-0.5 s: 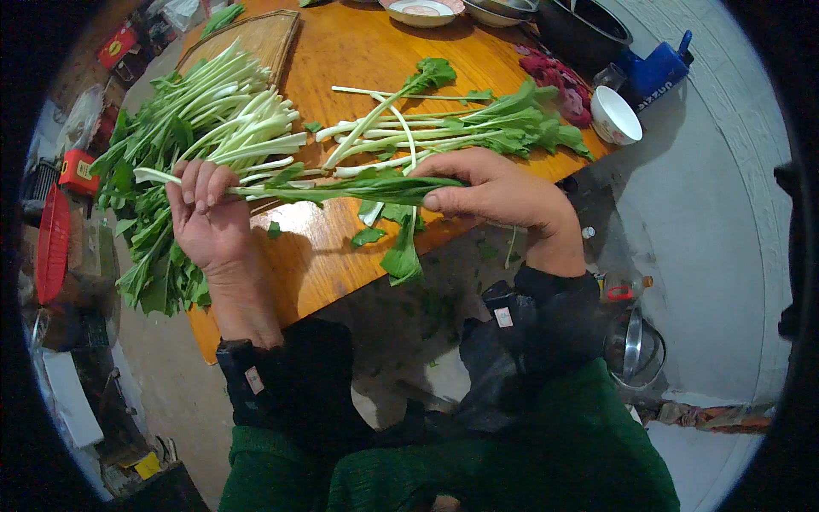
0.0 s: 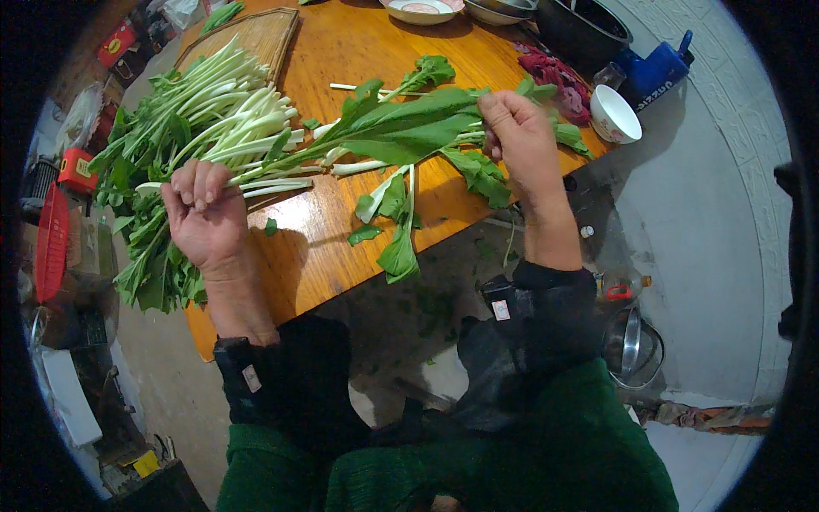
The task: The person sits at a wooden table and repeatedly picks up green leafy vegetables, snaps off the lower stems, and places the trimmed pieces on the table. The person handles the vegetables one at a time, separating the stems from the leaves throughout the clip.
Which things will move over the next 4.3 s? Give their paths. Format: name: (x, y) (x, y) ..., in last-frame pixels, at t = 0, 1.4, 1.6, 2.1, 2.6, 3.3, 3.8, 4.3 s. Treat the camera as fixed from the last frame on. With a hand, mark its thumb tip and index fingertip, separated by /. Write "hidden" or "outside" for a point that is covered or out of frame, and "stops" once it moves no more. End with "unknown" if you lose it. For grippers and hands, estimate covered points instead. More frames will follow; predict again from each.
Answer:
leafy stalk with a wide flat base: (305, 156) (302, 231) (305, 231) (353, 227) (318, 223) (291, 214) (298, 220) (304, 218)
slender white stalk with a broad leaf: (384, 101) (381, 116) (376, 122) (345, 136) (326, 156) (316, 155) (325, 201) (335, 198)
left hand: (161, 182)/(177, 198) (283, 149)/(290, 177) (283, 150)/(292, 174) (367, 177)/(368, 149) (272, 155)/(286, 145) (224, 156)/(236, 156) (232, 154)/(244, 166) (238, 152)/(252, 161)
right hand: (482, 99)/(480, 121) (367, 161)/(353, 148) (367, 144)/(362, 138) (355, 165)/(350, 143) (374, 166)/(356, 128) (450, 138)/(443, 120) (570, 75)/(514, 54) (593, 93)/(535, 60)

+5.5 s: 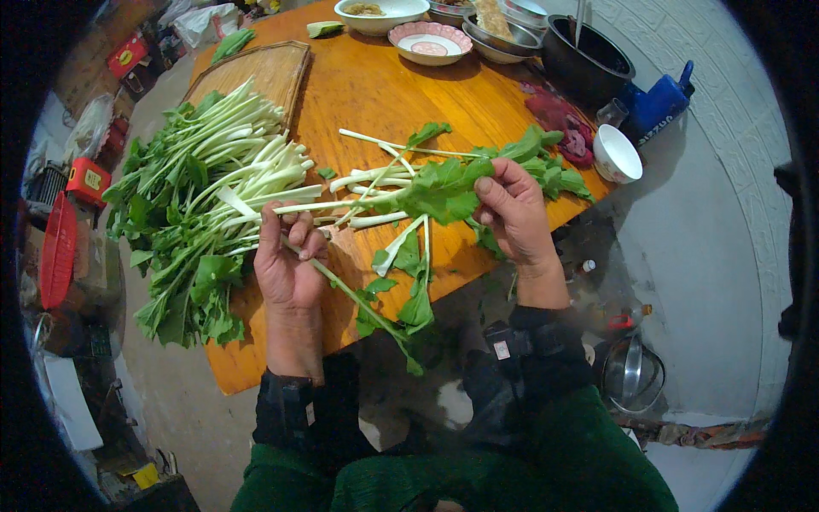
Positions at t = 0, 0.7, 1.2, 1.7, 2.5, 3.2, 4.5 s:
leafy stalk with a wide flat base: (320, 268) (320, 266) (327, 273) (330, 280) (333, 279) (341, 277) (338, 274)
slender white stalk with a broad leaf: (358, 202) (331, 270) (332, 280) (337, 283) (341, 282) stops
left hand: (262, 211)/(276, 208) (276, 214)/(278, 231) (283, 213)/(294, 211) (287, 207)/(296, 239) (294, 207)/(302, 234) (309, 208)/(320, 226) (303, 208)/(316, 229)
right hand: (480, 181)/(479, 176) (515, 204)/(507, 208) (493, 234)/(488, 241) (509, 174)/(503, 192) (502, 197)/(504, 156) (500, 173)/(496, 146) (583, 154)/(547, 120)

